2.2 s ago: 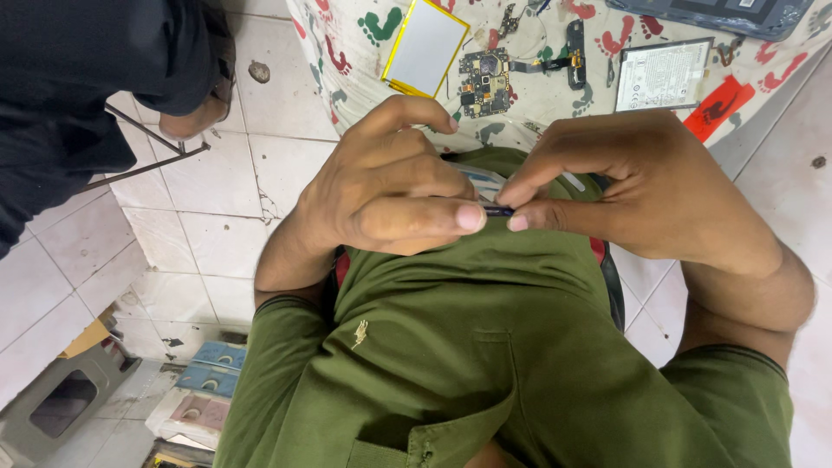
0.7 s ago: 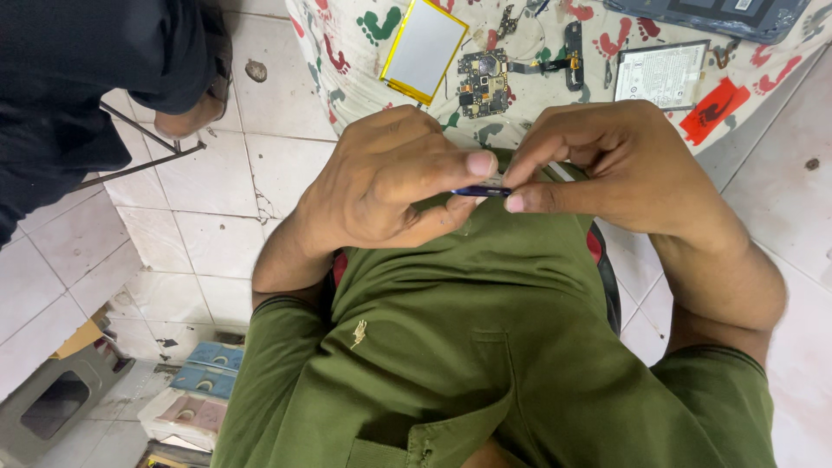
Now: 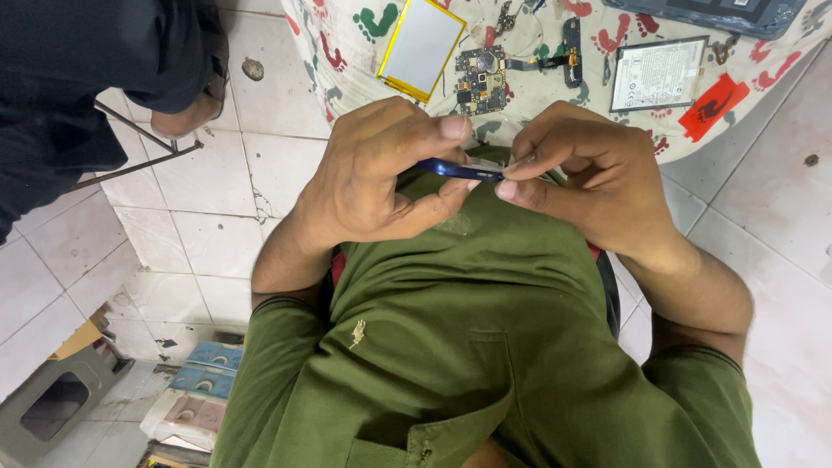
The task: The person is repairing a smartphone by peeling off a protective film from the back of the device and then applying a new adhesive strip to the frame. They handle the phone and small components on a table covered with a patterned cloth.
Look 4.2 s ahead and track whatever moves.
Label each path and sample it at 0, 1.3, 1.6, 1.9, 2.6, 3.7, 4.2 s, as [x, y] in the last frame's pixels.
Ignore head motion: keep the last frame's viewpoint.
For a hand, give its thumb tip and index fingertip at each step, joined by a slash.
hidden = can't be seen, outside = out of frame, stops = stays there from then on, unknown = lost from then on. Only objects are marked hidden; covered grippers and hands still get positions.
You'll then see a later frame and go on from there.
blue phone frame with silver inner plate: [491, 174] [493, 183] [494, 191] [491, 185] [490, 193] [509, 137] [508, 141]
left hand: [467, 181]/[466, 119] [468, 191]/[454, 147] [471, 200]/[475, 163] [473, 196]/[473, 132] [470, 187]/[461, 100] [509, 117]/[530, 6] [504, 122]/[529, 28]
right hand: [511, 194]/[517, 177] [508, 202]/[521, 188] [511, 204]/[505, 184] [514, 202]/[508, 180] [508, 205]/[507, 195] [553, 111]/[540, 112] [543, 133]/[554, 119]

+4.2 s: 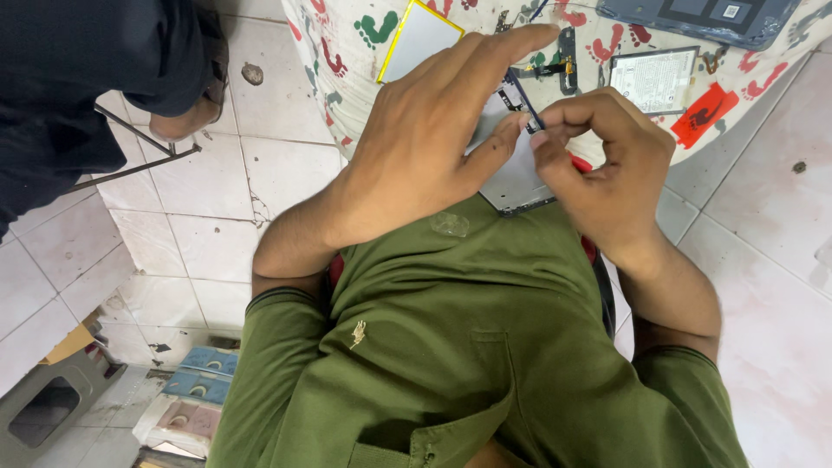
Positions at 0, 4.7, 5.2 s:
blue phone frame with silver inner plate: [510, 146] [463, 99] [449, 90]
left hand: [506, 126]/[533, 35] [419, 40]/outside [414, 32]/outside

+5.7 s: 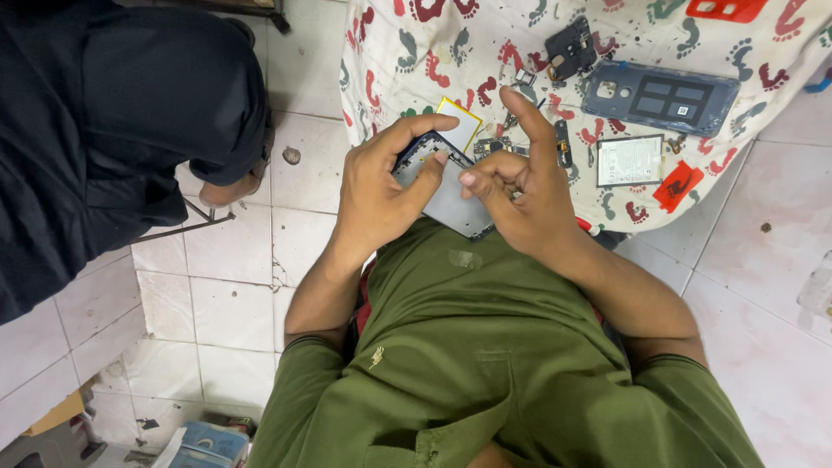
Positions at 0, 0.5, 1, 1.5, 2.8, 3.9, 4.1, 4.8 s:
blue phone frame with silver inner plate: [452, 186] [452, 193] [454, 197] [456, 197] [457, 194] [463, 204] [474, 205] [495, 223]
left hand: [437, 157]/[446, 123] [437, 165]/[449, 132] [443, 175]/[455, 144] [438, 170]/[450, 145] [447, 177]/[458, 137] [449, 198]/[450, 170] [458, 211]/[453, 192] [480, 255]/[463, 226]
right hand: [471, 179]/[516, 97] [466, 179]/[509, 97] [466, 182]/[507, 94] [460, 180]/[471, 141] [468, 189]/[494, 121] [476, 215]/[505, 161] [494, 221]/[515, 191] [509, 244]/[536, 226]

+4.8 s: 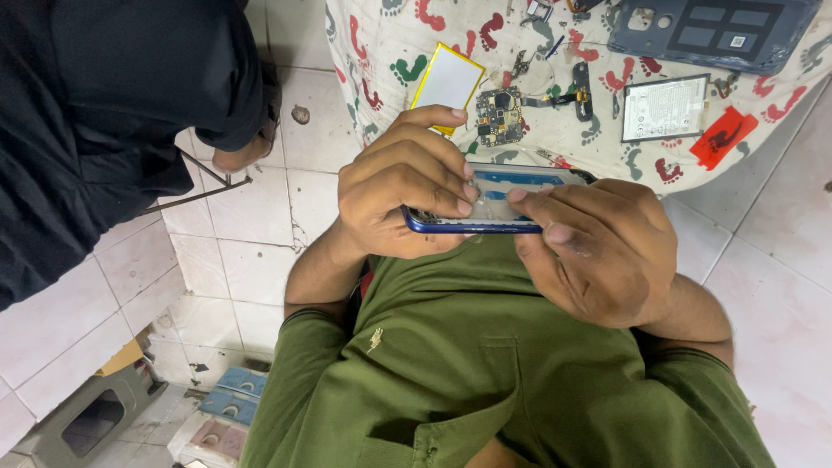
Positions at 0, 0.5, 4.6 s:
blue phone frame with silver inner plate: [497, 199] [481, 214] [451, 83]
left hand: [478, 237]/[459, 202] [465, 220]/[438, 197] [512, 20]/outside
right hand: [516, 221]/[543, 209] [489, 236]/[513, 221] outside

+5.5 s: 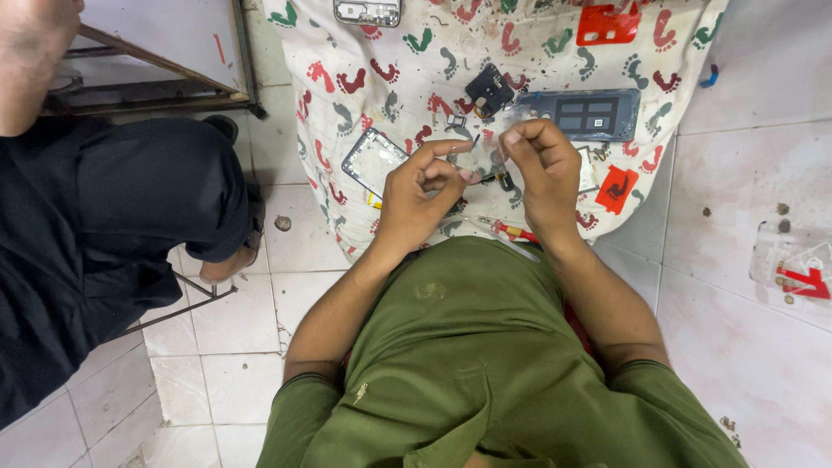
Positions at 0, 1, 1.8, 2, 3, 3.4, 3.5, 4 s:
small clear plastic pouch: [485, 159] [480, 195] [448, 183] [444, 179] [423, 154] [426, 151] [427, 149] [441, 173]
left hand: [463, 174]/[469, 141] [464, 197]/[473, 189] [430, 175]/[434, 168] [431, 171]/[433, 173] [406, 158]/[406, 162] [409, 153]/[408, 158] [410, 150]/[408, 156] [437, 177]/[430, 179]
right hand: [505, 123]/[501, 127] [525, 116]/[525, 128] unknown

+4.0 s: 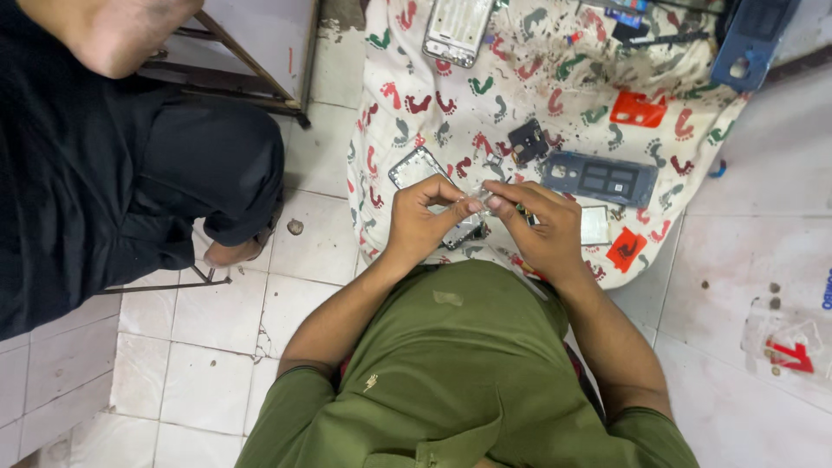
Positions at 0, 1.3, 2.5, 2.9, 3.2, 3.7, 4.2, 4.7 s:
small clear plastic pouch: [477, 200] [504, 225] [485, 159] [494, 150] [496, 148] [497, 144] [504, 128] [519, 138]
left hand: [472, 204]/[465, 205] [484, 217]/[487, 208] [485, 146]/[481, 145] [490, 144]/[489, 137] [495, 133]/[497, 129] [498, 146]/[497, 134] [493, 134]/[482, 113] [498, 153]/[503, 146]
right hand: [494, 202]/[492, 183] [532, 203]/[529, 207] [543, 176]/[557, 153] [546, 174]/[560, 150] [543, 173]/[557, 149] [482, 148]/[491, 147] [505, 127]/[509, 130] [522, 122]/[525, 126]

